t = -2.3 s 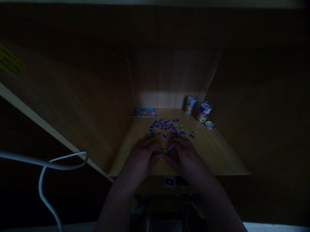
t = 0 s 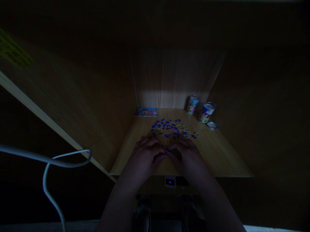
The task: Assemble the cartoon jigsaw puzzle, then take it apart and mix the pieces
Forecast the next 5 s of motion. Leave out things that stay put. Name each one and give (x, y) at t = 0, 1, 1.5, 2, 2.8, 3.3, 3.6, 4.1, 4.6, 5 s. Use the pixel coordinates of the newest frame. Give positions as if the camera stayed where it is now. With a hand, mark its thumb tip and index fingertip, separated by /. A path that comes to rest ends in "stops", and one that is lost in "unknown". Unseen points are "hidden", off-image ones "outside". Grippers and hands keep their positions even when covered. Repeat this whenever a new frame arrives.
pile of blue and yellow jigsaw pieces: (172, 128) (172, 128) (172, 128) (172, 128) (172, 128) (172, 128) (170, 128) (164, 126) (151, 125) (151, 127)
left hand: (166, 156)/(167, 155) (165, 159)/(164, 157) (165, 158)/(164, 157) (161, 156)/(169, 151) (163, 155)/(167, 146) (163, 153)/(166, 145) (165, 152)/(162, 137) (167, 153)/(161, 136) (169, 154)/(159, 137) (176, 156)/(167, 137)
right hand: (169, 152)/(169, 153) (169, 154)/(168, 153) (176, 152)/(172, 151) (174, 153)/(171, 151) (170, 155)/(168, 143) (172, 150)/(171, 140) (178, 147)/(188, 136) (172, 133)/(183, 125) (154, 125)/(158, 118) (157, 126)/(155, 121)

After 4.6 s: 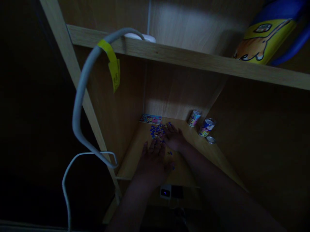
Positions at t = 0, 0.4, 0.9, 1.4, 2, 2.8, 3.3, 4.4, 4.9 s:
pile of blue and yellow jigsaw pieces: (158, 133) (158, 134) (163, 136) (163, 135) (164, 136) (161, 136) (161, 136) (165, 143) (169, 145)
left hand: (174, 163)/(165, 145) (181, 165)/(172, 146) (163, 149)/(160, 139) (165, 150)/(162, 139) (164, 149)/(159, 141) (168, 152)/(162, 141) (168, 152)/(162, 142) (167, 136)/(162, 129) (159, 128)/(159, 127)
right hand: (160, 133)/(163, 127) (164, 134)/(161, 129) (168, 162)/(167, 135) (174, 167)/(169, 135) (173, 152)/(175, 131) (165, 132)/(168, 124) (163, 129)/(168, 122) (166, 132)/(167, 126) (172, 131)/(170, 125)

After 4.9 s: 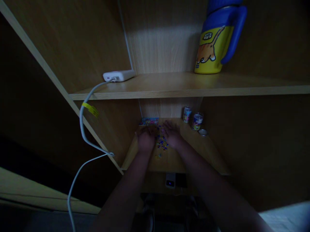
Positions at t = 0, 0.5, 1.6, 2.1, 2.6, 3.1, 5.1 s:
pile of blue and yellow jigsaw pieces: (161, 142) (165, 132) (157, 139) (160, 132) (161, 140) (163, 136) (157, 143)
left hand: (150, 129)/(152, 128) (160, 125)/(162, 128) (157, 125)/(159, 127) (162, 130)/(160, 128) (146, 126)/(152, 125) (169, 130)/(168, 125) unknown
right hand: (161, 130)/(162, 125) (158, 143)/(161, 134) (157, 138)/(163, 130) (161, 131)/(163, 125) (163, 131)/(161, 126) (159, 141)/(162, 131) (164, 136)/(170, 130)

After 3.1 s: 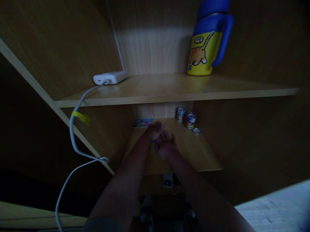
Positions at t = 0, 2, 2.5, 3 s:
pile of blue and yellow jigsaw pieces: (158, 137) (153, 145) stops
right hand: (155, 143)/(158, 132) (160, 137)/(165, 131) unknown

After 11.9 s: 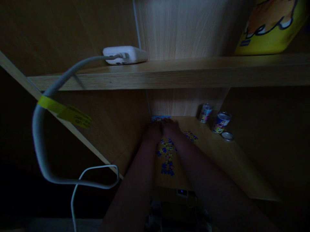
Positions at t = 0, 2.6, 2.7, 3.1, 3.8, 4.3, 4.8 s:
pile of blue and yellow jigsaw pieces: (167, 148) (173, 159) (173, 159) (173, 159) (173, 159) (173, 159) (179, 152)
left hand: (162, 128)/(163, 125) (162, 123)/(161, 122) (166, 124)/(164, 122) (167, 123)/(169, 125) (197, 153)/(202, 153) (191, 142)/(193, 145) (181, 129)/(183, 133)
right hand: (163, 126)/(161, 122) (195, 120)/(189, 120) unknown

